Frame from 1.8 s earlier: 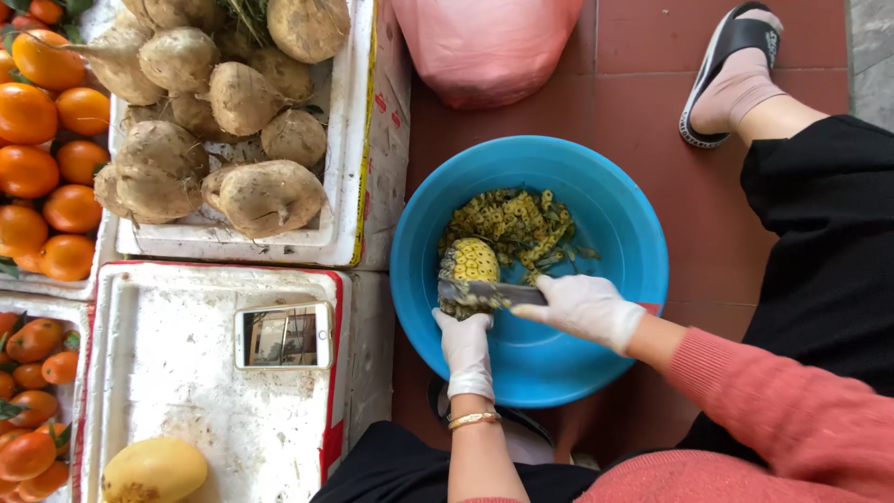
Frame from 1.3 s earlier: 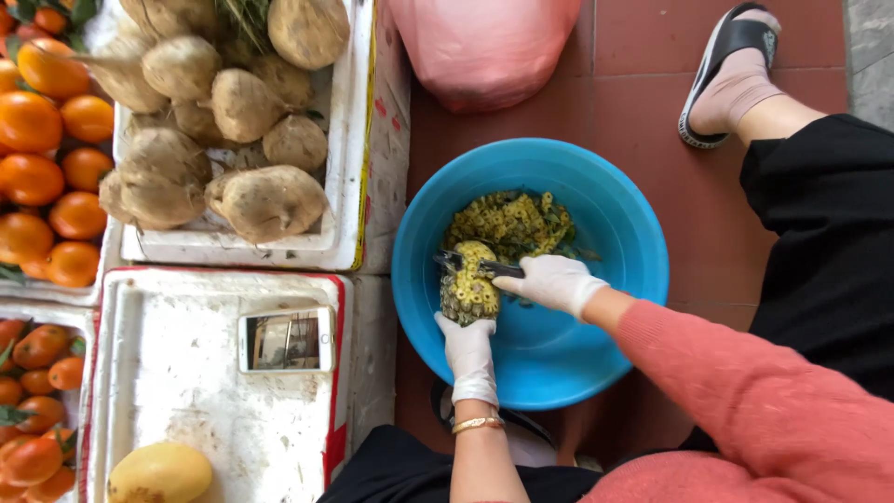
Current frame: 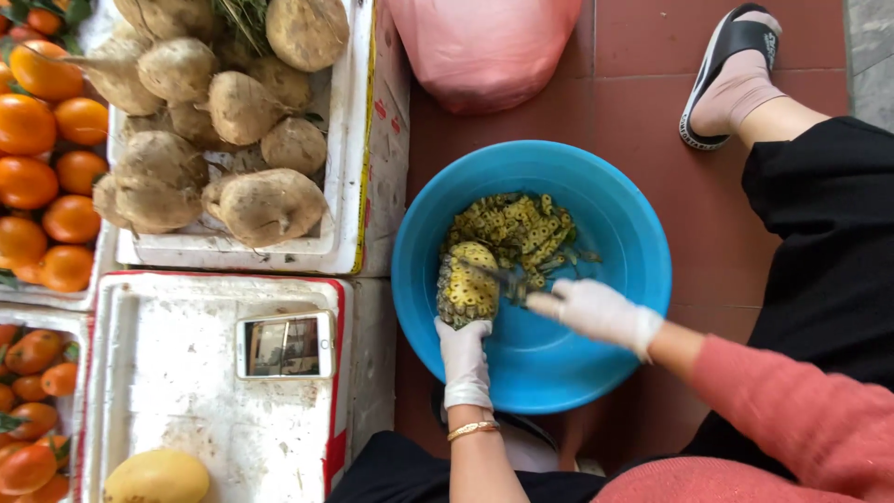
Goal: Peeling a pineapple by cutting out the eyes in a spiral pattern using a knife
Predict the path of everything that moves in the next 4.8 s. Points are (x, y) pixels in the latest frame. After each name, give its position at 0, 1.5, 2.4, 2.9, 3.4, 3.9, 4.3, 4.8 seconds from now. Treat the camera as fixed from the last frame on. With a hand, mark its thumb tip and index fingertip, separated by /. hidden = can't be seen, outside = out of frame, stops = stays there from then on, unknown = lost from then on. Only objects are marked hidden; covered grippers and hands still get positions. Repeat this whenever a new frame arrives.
pineapple: (468, 284) (474, 285) (474, 283) (473, 293) (483, 296) (468, 291) (469, 294) (473, 297)
dark-bladed peeling knife: (514, 285) (500, 250) (523, 289) (500, 266) (505, 261) (525, 309) (505, 287) (508, 260)
left hand: (485, 328)/(447, 313) (472, 329)/(438, 303) (480, 336)/(436, 306) (482, 343)/(438, 312) (484, 352)/(444, 315) (480, 341)/(435, 317) stops
right hand: (527, 302)/(561, 311) (508, 263)/(543, 287) (514, 297)/(550, 305) (492, 278)/(525, 283) (512, 266)/(550, 300) (531, 325)/(565, 323) (506, 299)/(544, 305) (505, 265)/(536, 288)

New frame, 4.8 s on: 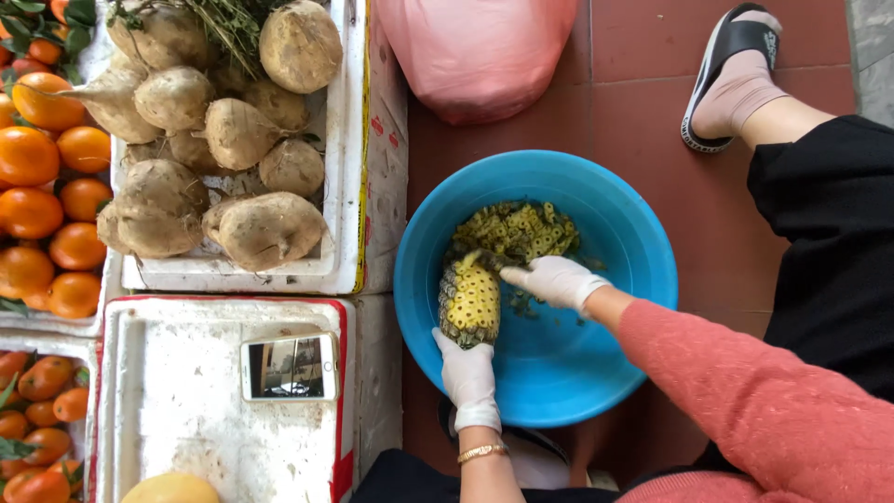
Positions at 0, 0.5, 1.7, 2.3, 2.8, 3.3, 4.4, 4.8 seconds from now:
dark-bladed peeling knife: (503, 263) (513, 285) (508, 297) (503, 289) (508, 278) (508, 273) (524, 308) (501, 283)
left hand: (484, 348)/(437, 325) (479, 314)/(461, 321) (486, 328)/(434, 317) (484, 331)/(434, 315) (485, 343)/(435, 319) (485, 348)/(433, 323) (482, 324)/(436, 315) (483, 326)/(436, 316)
right hand: (500, 268)/(532, 290) (524, 292)/(555, 320) (538, 306)/(540, 308) (505, 299)/(539, 303) (500, 288)/(535, 292) (507, 287)/(537, 297) (530, 323)/(566, 315) (503, 296)/(541, 301)

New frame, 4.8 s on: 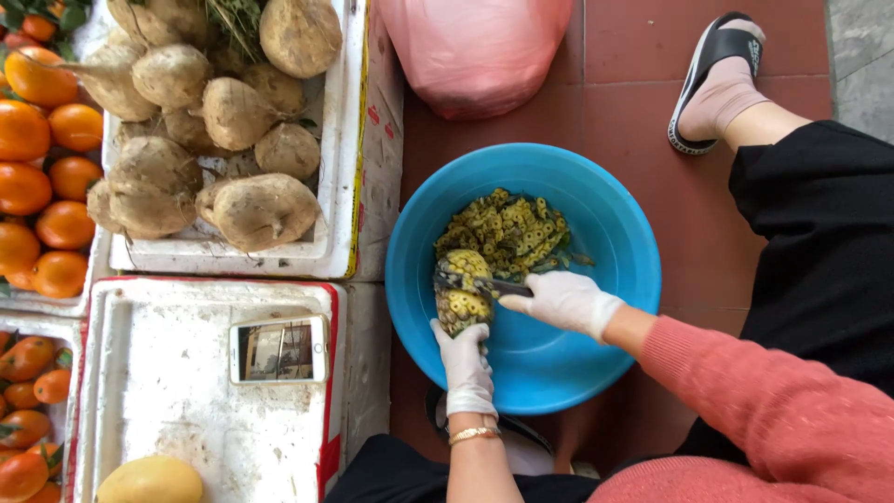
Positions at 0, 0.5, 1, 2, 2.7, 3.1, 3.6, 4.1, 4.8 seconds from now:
dark-bladed peeling knife: (500, 286) (487, 251) (514, 303) (514, 309) (491, 258) (510, 306) (498, 288) (512, 242) (498, 268)
left hand: (481, 329)/(434, 319) (480, 338)/(432, 324) (478, 325)/(439, 315) (471, 331)/(457, 319) (474, 337)/(455, 322) (485, 333)/(443, 320) (483, 329)/(436, 318) (482, 336)/(440, 324) (479, 349)/(441, 327)
right hand: (502, 299)/(539, 305) (490, 261)/(524, 281) (519, 315)/(556, 317) (532, 327)/(539, 320) (495, 268)/(526, 287) (516, 318)/(552, 320) (498, 295)/(535, 297) (513, 251)/(540, 291) (500, 279)/(536, 297)

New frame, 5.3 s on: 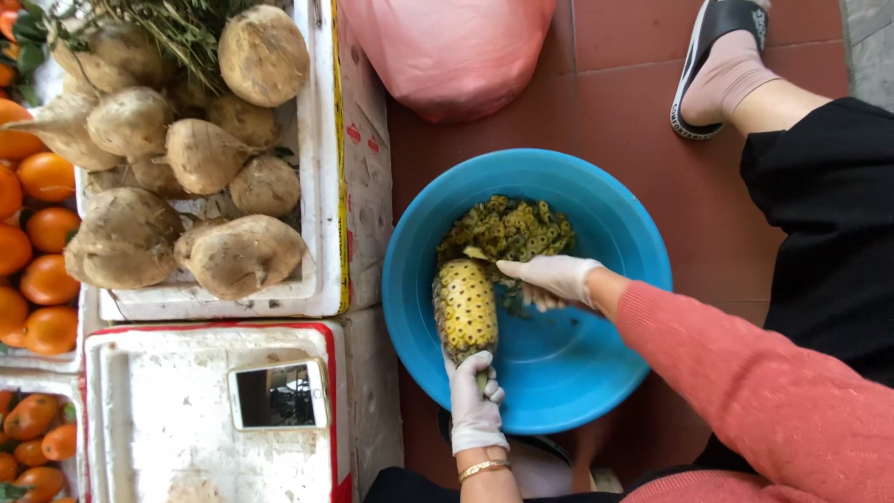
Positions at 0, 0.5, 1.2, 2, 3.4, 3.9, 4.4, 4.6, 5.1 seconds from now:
pineapple: (465, 307) (471, 300) (470, 297) (470, 293) (483, 272) (486, 273) (486, 273) (487, 274) (484, 281)
dark-bladed peeling knife: (494, 260) (524, 282) (527, 294) (531, 319) (540, 267) (539, 299) (539, 288) (544, 305) (529, 291)
left hand: (483, 361)/(455, 336) (483, 354)/(477, 346) (480, 346)/(479, 349) (480, 339)/(478, 339) (499, 326)/(433, 293) (497, 323)/(441, 294) (494, 328)/(442, 296) stops
right hand: (504, 263)/(535, 303) (532, 295)/(569, 309) (537, 312)/(573, 313) (540, 337)/(576, 325) (560, 297)/(591, 307) (542, 313)/(580, 305) (569, 316)/(566, 315) (550, 318)/(588, 320) (532, 305)/(570, 310)

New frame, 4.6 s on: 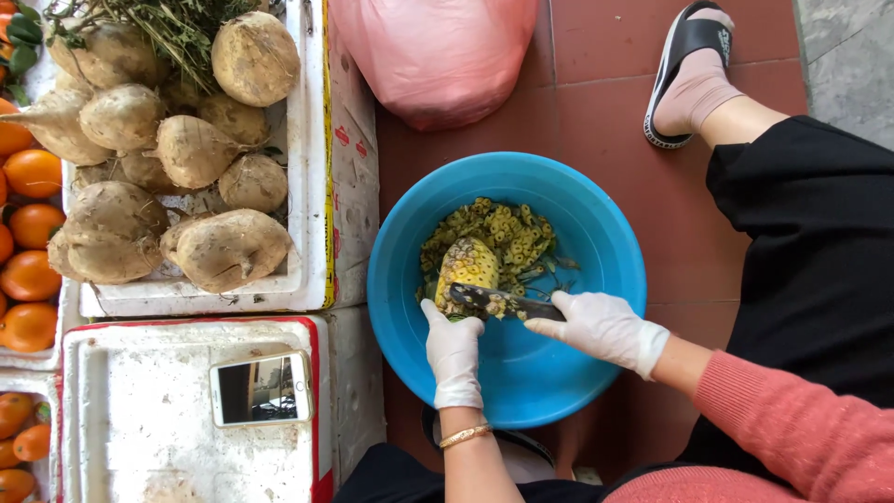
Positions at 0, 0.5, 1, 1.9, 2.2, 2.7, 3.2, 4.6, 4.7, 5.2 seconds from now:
pineapple: (468, 277) (465, 283) (464, 288) (462, 293) (453, 290) (459, 286) (465, 290) (467, 282) stops
dark-bladed peeling knife: (522, 306) (508, 292) (499, 271) (485, 249) (503, 268) (497, 282) (491, 252) (523, 307) (517, 299) (507, 274)
right hand: (528, 318)/(565, 320) (510, 306)/(547, 311) (496, 286)/(533, 289) (494, 256)/(532, 289) (506, 276)/(543, 306) (500, 300)/(539, 301) (488, 260)/(526, 277) (531, 325)/(570, 314) (524, 316)/(564, 306) (510, 288)/(553, 285)

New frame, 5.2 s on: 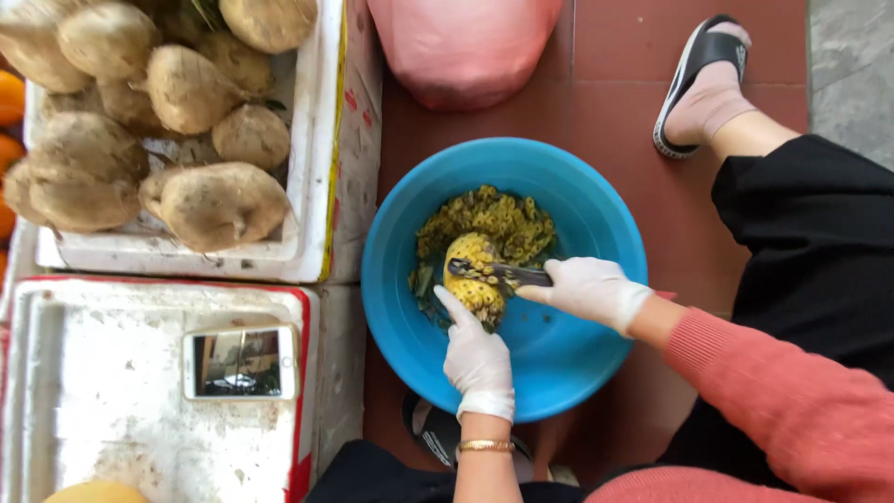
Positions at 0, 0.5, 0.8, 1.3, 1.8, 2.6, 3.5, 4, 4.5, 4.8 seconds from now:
pineapple: (474, 278) (476, 279) (472, 283) (474, 281) (477, 286) (475, 296) (476, 299) (477, 291) (477, 287) (474, 284)
dark-bladed peeling knife: (515, 274) (505, 251) (524, 255) (506, 288) (519, 246) (506, 257) (509, 256) (516, 253) (513, 246) (519, 241)
left hand: (482, 335)/(438, 290) (479, 339)/(437, 294) (474, 342)/(435, 294) (487, 341)/(438, 294) (484, 348)/(440, 299) (480, 363)/(436, 311) (470, 360)/(438, 311) (464, 356)/(444, 307) (472, 353)/(441, 302) (475, 355)/(439, 303)
right hand: (519, 288)/(560, 290) (500, 269)/(542, 281) (535, 255)/(562, 295) (509, 304)/(553, 300) (524, 259)/(554, 282) (507, 272)/(543, 290) (517, 267)/(544, 276) (522, 266)/(567, 271) (549, 274)/(538, 265) (529, 260)/(562, 281)

